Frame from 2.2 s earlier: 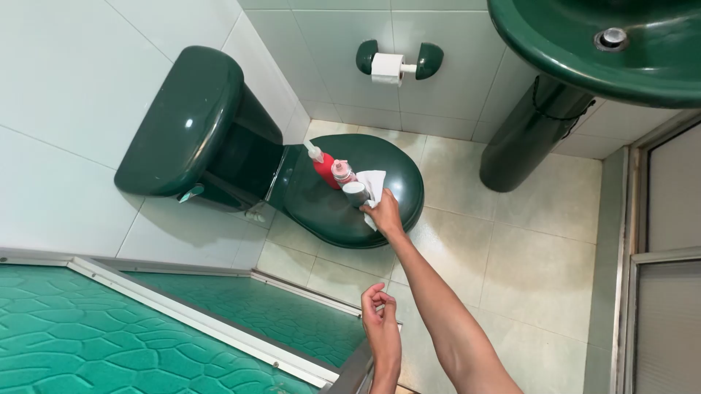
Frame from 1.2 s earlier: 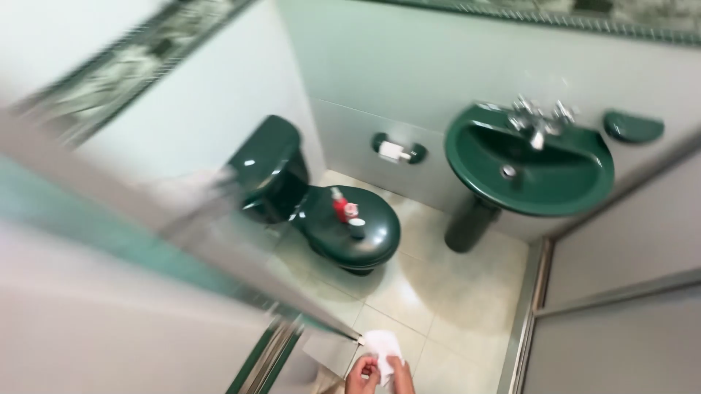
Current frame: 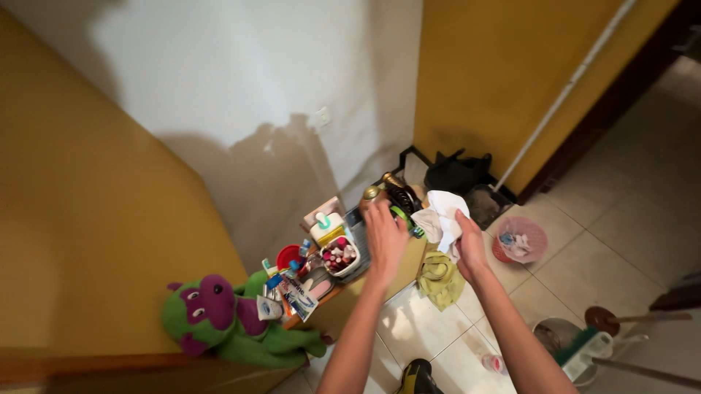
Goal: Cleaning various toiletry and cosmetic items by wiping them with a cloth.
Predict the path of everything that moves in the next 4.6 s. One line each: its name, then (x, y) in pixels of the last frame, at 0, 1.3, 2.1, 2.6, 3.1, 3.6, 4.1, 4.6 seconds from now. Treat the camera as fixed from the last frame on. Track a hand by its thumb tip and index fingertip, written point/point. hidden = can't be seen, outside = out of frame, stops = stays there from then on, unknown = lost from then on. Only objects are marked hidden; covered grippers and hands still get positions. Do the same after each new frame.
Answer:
white wiping cloth: (444, 217) (609, 261) outside outside outside outside outside outside
clear bottle with mint green cap: hidden (586, 282) outside outside outside outside outside outside
left hand: (399, 222)/(390, 207) (588, 306)/(579, 269) outside outside outside outside outside outside
right hand: (454, 211)/(448, 210) (586, 284)/(601, 264) outside outside outside outside outside outside

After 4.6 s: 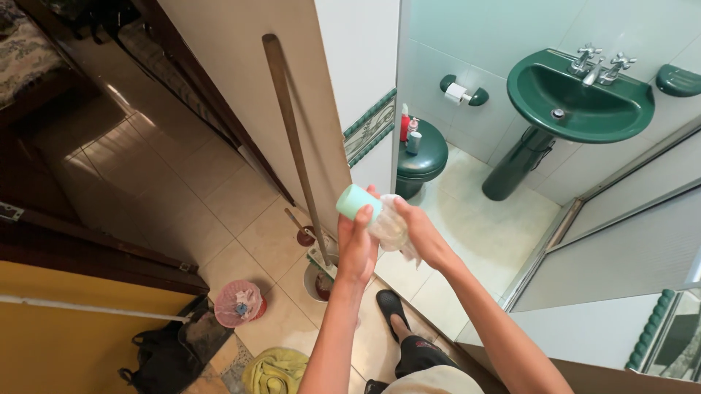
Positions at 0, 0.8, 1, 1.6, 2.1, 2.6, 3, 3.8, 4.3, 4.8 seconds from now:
white wiping cloth: (403, 228) (443, 253) (452, 231) (476, 164) (448, 144) (429, 145) (440, 174) (357, 248) outside outside
clear bottle with mint green cap: (370, 214) (424, 205) (454, 184) (483, 123) (450, 129) (429, 126) stops
left hand: (372, 205)/(368, 186) (411, 206)/(408, 186) (453, 214)/(436, 176) (480, 166)/(465, 146) (423, 185)/(423, 181) (417, 208)/(418, 203) (419, 207)/(421, 203) (338, 259)/(339, 255) outside outside
right hand: (387, 196)/(379, 221) (433, 199)/(416, 235) (448, 189)/(442, 215) (458, 172)/(468, 159) (438, 153)/(446, 145) (425, 148)/(427, 137) (445, 174)/(445, 171) (373, 248)/(367, 246) outside outside

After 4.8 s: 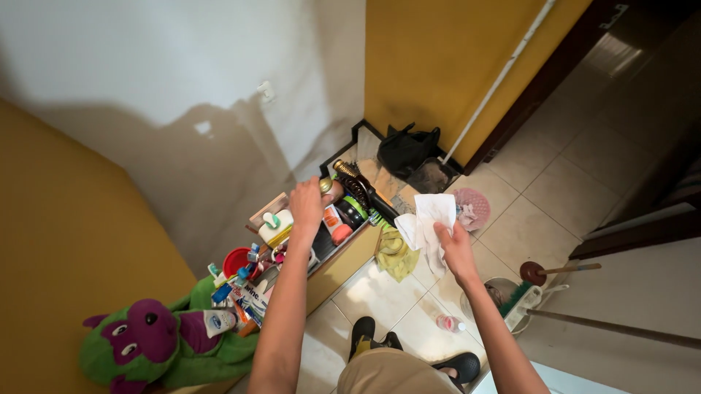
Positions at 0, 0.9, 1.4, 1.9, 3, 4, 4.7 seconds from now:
white wiping cloth: (428, 224) (406, 221) (387, 221) (438, 219) (679, 324) outside outside
bronze shampoo bottle with gold cap: (330, 190) (333, 186) (342, 190) (387, 189) (684, 304) outside outside
left hand: (332, 202)/(319, 190) (331, 183)/(314, 175) (338, 190)/(323, 183) (383, 186)/(368, 174) (671, 297)/(676, 285) outside outside
right hand: (438, 225)/(433, 219) (407, 219)/(400, 225) (394, 221)/(393, 230) (444, 223)/(444, 223) (625, 322)/(666, 324) outside outside

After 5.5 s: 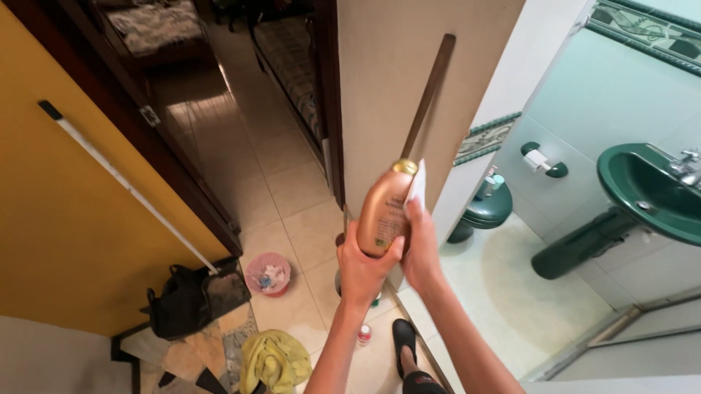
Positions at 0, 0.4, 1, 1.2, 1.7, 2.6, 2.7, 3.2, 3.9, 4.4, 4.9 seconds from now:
white wiping cloth: (418, 186) (424, 183) (379, 225) (412, 205) (525, 288) (550, 194) (552, 198) (523, 184) (508, 191) (514, 234) (493, 243)
bronze shampoo bottle with gold cap: (387, 211) (392, 225) (383, 227) (423, 226) (528, 248) (538, 183) (539, 185) (514, 179) (503, 171) stops
left hand: (403, 242)/(376, 233) (381, 242)/(378, 235) (359, 229)/(385, 243) (394, 218)/(419, 241) (540, 281)/(520, 219) (516, 214)/(509, 188) (501, 213)/(497, 198) (475, 227)/(476, 221) (479, 223)/(480, 216) (486, 227)/(486, 222) (490, 233)/(474, 225)
right hand: (411, 195)/(395, 196) (437, 194)/(396, 185) (413, 200)/(404, 193) (440, 242)/(439, 211) (513, 290)/(492, 296) (528, 194)/(541, 189) (531, 196)/(547, 192) (507, 188)/(520, 184) (504, 200)/(508, 189) (518, 233)/(509, 230) (504, 244)/(484, 240)

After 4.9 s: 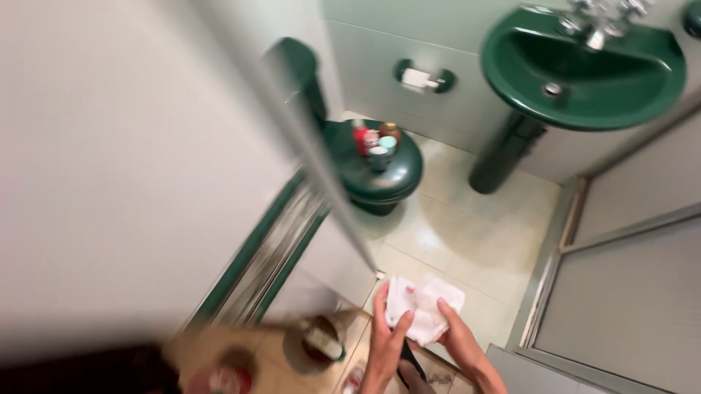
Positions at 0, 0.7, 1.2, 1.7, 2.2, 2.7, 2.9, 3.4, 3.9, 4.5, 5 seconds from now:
white wiping cloth: (423, 305) outside outside outside outside outside outside hidden hidden hidden hidden
left hand: (411, 311)/(387, 283) outside outside unknown
right hand: (437, 300)/(411, 293) outside outside outside outside outside outside unknown

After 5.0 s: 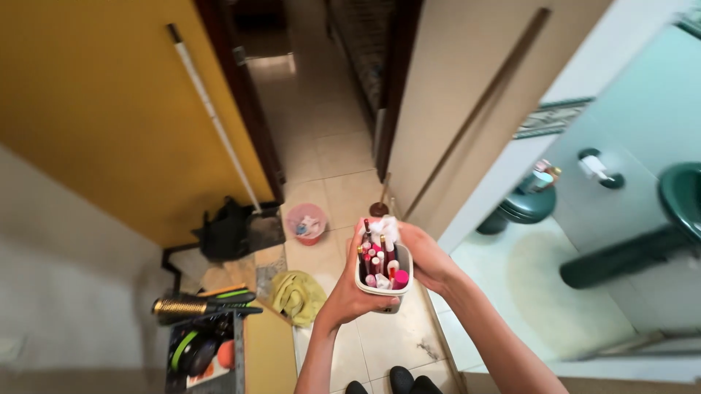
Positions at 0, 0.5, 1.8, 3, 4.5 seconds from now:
white wiping cloth: (384, 229) (425, 261) hidden hidden (577, 249)
white container of lipsticks and cosmetics: (383, 268) (398, 226) (464, 243) (471, 259) (562, 207)
left hand: (399, 301)/(359, 219) (423, 245)/(383, 198) (489, 278)/(449, 214) (487, 291)/(461, 233) (570, 225)/(548, 201)
right hand: (380, 227)/(363, 232) (432, 282)/(438, 236) (464, 250)/(447, 239) (474, 260)/(459, 257) (584, 245)/(571, 251)

